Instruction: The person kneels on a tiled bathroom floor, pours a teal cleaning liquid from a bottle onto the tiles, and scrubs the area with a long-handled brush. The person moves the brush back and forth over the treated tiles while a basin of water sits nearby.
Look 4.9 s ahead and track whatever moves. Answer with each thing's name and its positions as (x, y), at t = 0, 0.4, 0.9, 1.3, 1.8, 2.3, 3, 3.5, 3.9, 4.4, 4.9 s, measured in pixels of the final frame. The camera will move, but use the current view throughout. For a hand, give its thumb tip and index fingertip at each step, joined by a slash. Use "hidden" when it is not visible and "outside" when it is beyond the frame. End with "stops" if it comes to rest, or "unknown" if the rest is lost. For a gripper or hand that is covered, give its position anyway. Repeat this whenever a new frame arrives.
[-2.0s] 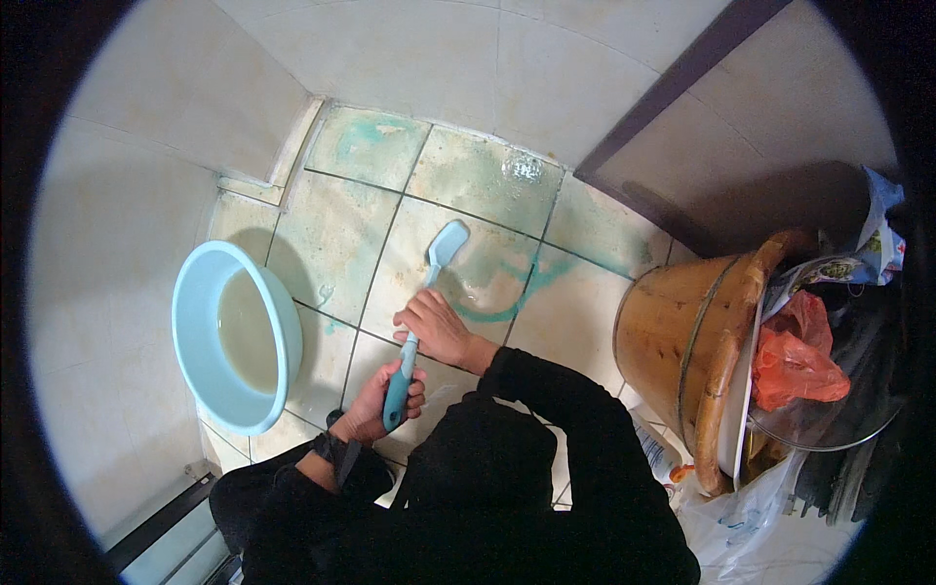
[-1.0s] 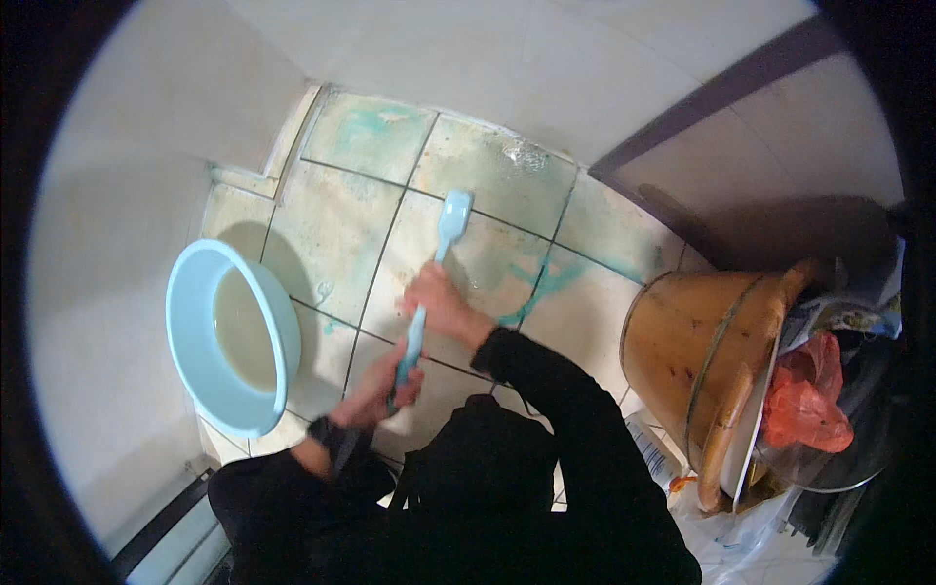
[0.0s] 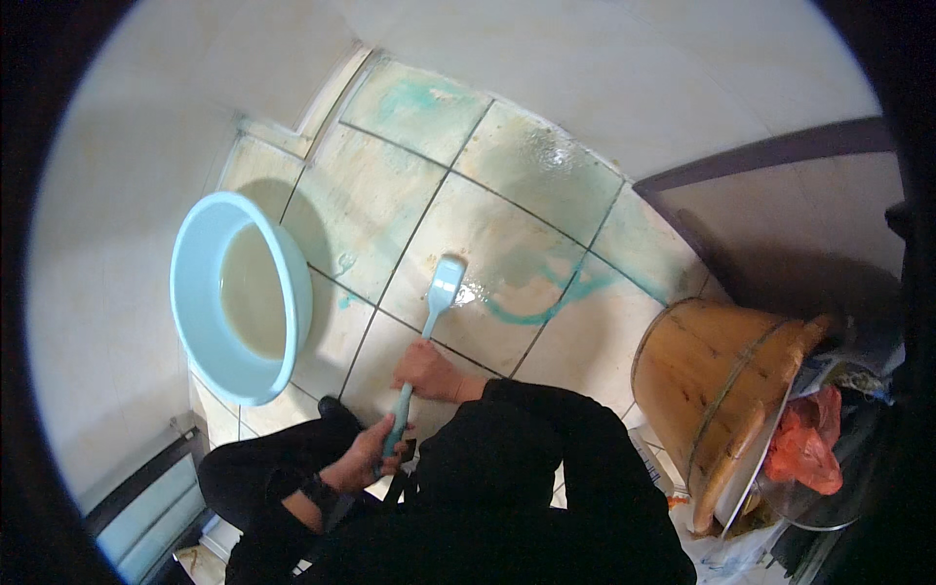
light blue long-handled scrub brush: (421, 348) (427, 332) (433, 304) (439, 313) (398, 356) (433, 305) (403, 287) (439, 291) (456, 294) (488, 270) (530, 234)
left hand: (395, 397)/(416, 414) (396, 386)/(414, 404) (394, 372)/(413, 389) (401, 372)/(423, 388) (388, 399)/(412, 416) (399, 376)/(423, 390) (385, 346)/(410, 364) (414, 349)/(431, 366) (444, 340)/(459, 359) (463, 310)/(480, 333) (494, 264)/(511, 286)
right hand: (402, 366)/(414, 364) (407, 350)/(416, 350) (405, 346)/(410, 348) (410, 335)/(419, 338) (397, 375)/(404, 374) (409, 338)/(418, 339) (395, 319)/(403, 318) (432, 320)/(440, 319) (457, 316)/(462, 315) (478, 286)/(486, 289) (500, 235)/(514, 238)

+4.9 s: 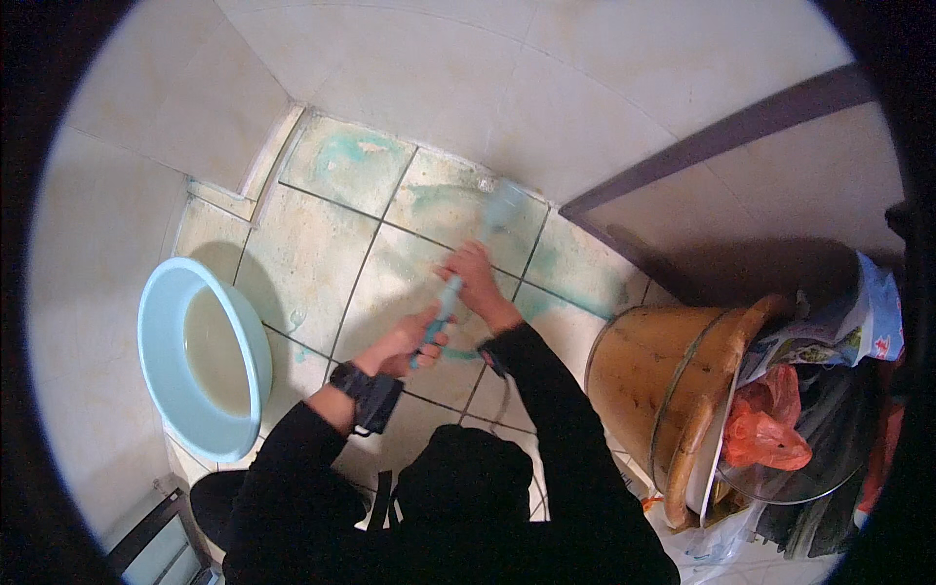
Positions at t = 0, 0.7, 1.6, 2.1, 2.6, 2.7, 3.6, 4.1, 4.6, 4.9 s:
light blue long-handled scrub brush: (461, 273) (473, 349) (493, 429) (533, 376) (541, 439) (579, 398) (506, 406) (480, 411) (479, 384) (500, 378)
left hand: (429, 307)/(449, 325) (415, 379)/(421, 392) (477, 472)/(486, 468) (377, 531)/(393, 513) (344, 560)/(335, 557) (345, 569)/(338, 570) outside/(352, 577) (359, 582)/(358, 572) (353, 564)/(351, 553) (351, 572)/(352, 562)
right hand: (434, 278)/(448, 279) (445, 365)/(448, 361) (481, 449)/(500, 413) (525, 421)/(543, 391) (538, 465)/(552, 433) (553, 435)/(575, 407) (517, 451)/(524, 419) (498, 433)/(495, 404) (493, 435)/(493, 403) (505, 436)/(509, 405)

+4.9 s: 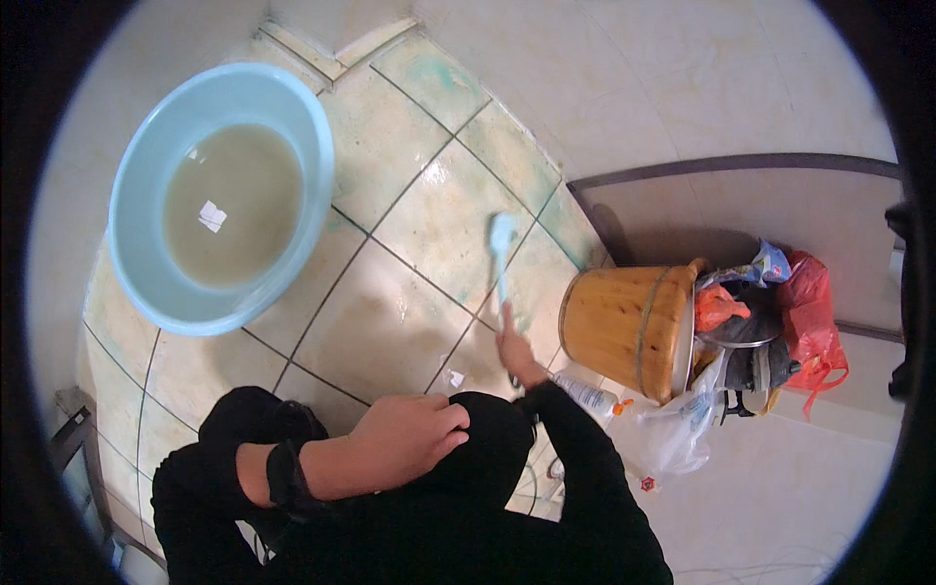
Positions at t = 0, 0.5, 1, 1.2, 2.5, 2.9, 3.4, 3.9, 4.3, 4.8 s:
light blue long-handled scrub brush: (505, 294) (482, 319) (445, 281) (437, 263) (432, 188) (401, 219) (482, 258) (474, 260) (501, 271) (520, 262)
left hand: (462, 440)/(455, 429) (457, 433)/(450, 423) (457, 422)/(447, 412) (457, 413)/(453, 402) (448, 401)/(442, 389) (452, 399)/(444, 389) (461, 410)/(451, 399) (457, 406)/(449, 392) (453, 395)/(451, 381) (459, 413)/(457, 396)
right hand: (499, 349)/(509, 318) (493, 356)/(496, 324) (466, 322)/(465, 286) (460, 312)/(458, 275) (438, 249)/(439, 211) (426, 267)/(419, 229) (486, 305)/(488, 269) (486, 295)/(493, 260) (509, 303)/(516, 267) (511, 307)/(524, 273)

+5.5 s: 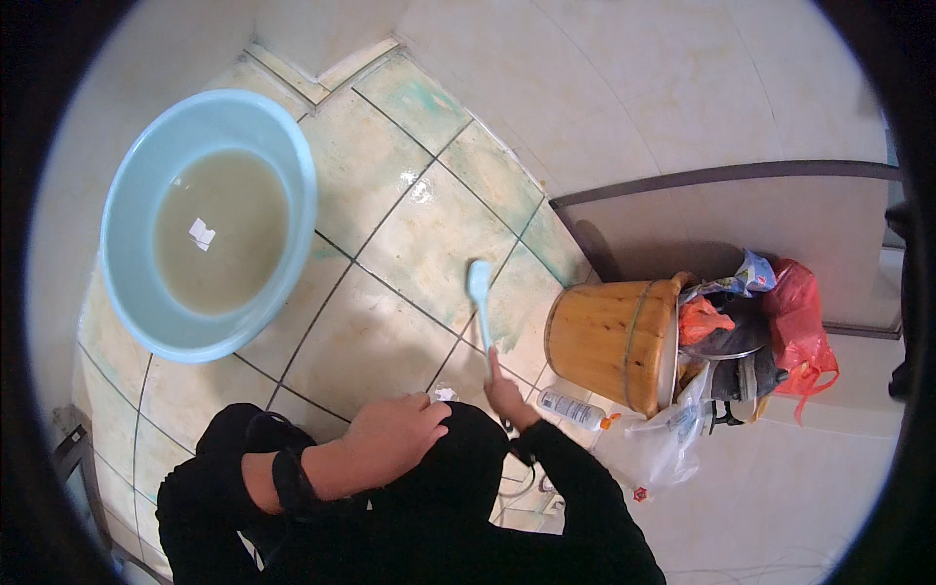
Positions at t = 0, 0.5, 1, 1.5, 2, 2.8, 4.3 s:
light blue long-handled scrub brush: (488, 338) (524, 295) (506, 399) (491, 416) (462, 385) (434, 344) (419, 382)
left hand: (443, 435)/(442, 420) (444, 439)/(440, 426) (435, 431)/(435, 417) (476, 444)/(484, 432) (480, 467)/(498, 448) (489, 452)/(504, 421) (469, 472)/(483, 436)
right hand: (495, 366)/(505, 333) (503, 352)/(520, 320) (496, 422)/(516, 394) (488, 450)/(498, 419) (488, 447)/(493, 417) (487, 401)/(474, 370) (464, 392)/(440, 374)

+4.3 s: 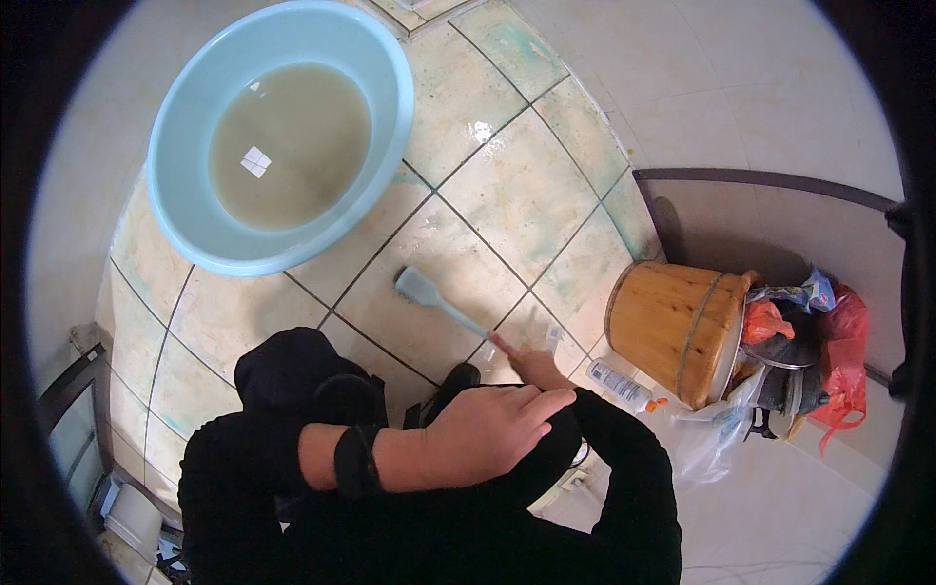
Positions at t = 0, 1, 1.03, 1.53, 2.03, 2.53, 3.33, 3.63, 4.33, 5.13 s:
light blue long-handled scrub brush: (477, 329) (588, 271) (581, 271) (586, 273) (574, 297) (591, 260) (600, 314) (566, 365) (532, 395) (518, 317)
left hand: (543, 431)/(566, 393) (536, 425)/(556, 387) (536, 424)/(556, 386) (514, 371)/(528, 341) (503, 377)/(518, 341) (510, 378)/(525, 339) (490, 364)/(506, 334) (494, 373)/(508, 347) (487, 378)/(496, 354) (496, 385)/(506, 358)
right hand: (521, 348)/(500, 325) (559, 322)/(573, 286) (557, 321)/(572, 285) (577, 306)/(592, 280) (583, 324)/(586, 279) (594, 299)/(600, 257) (582, 336)/(606, 305) (557, 385)/(579, 354) (528, 424)/(546, 392) (533, 350)/(529, 312)

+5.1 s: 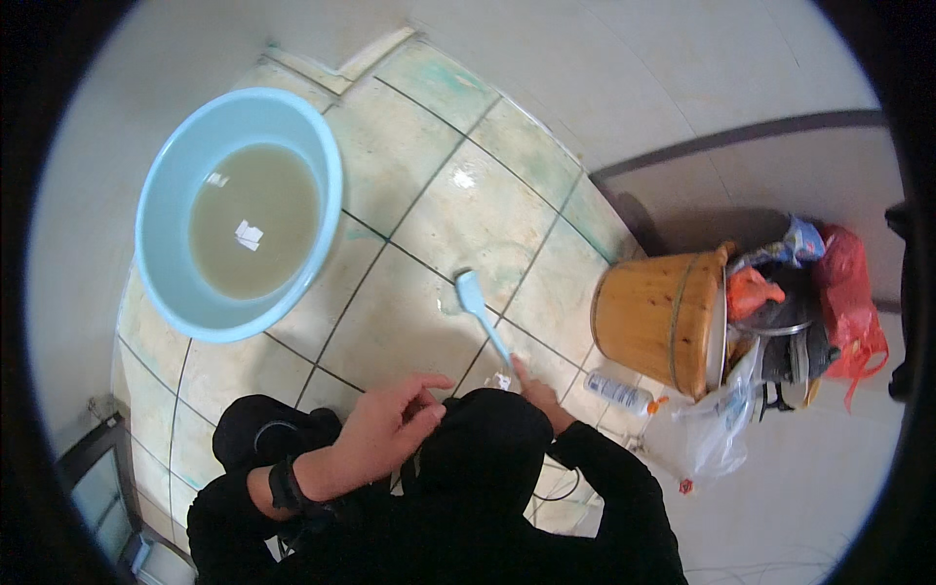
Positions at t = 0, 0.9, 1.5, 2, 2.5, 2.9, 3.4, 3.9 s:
light blue long-handled scrub brush: (499, 345) (418, 261) (421, 253) (442, 305) (395, 357) (456, 323) (536, 426) (477, 492)
left hand: (440, 412)/(449, 385) (452, 427)/(464, 398) (463, 436)/(473, 406) (471, 453)/(480, 423) (467, 464)/(474, 433) (443, 440)/(449, 406) (532, 343)/(521, 359) (573, 423)/(567, 443)
right hand: (519, 374)/(508, 338) (465, 313)/(436, 282) (464, 312)/(436, 279) (485, 336)/(456, 304) (463, 357)/(426, 340) (505, 347)/(478, 317) (519, 460)/(541, 437) (456, 511)/(485, 499)

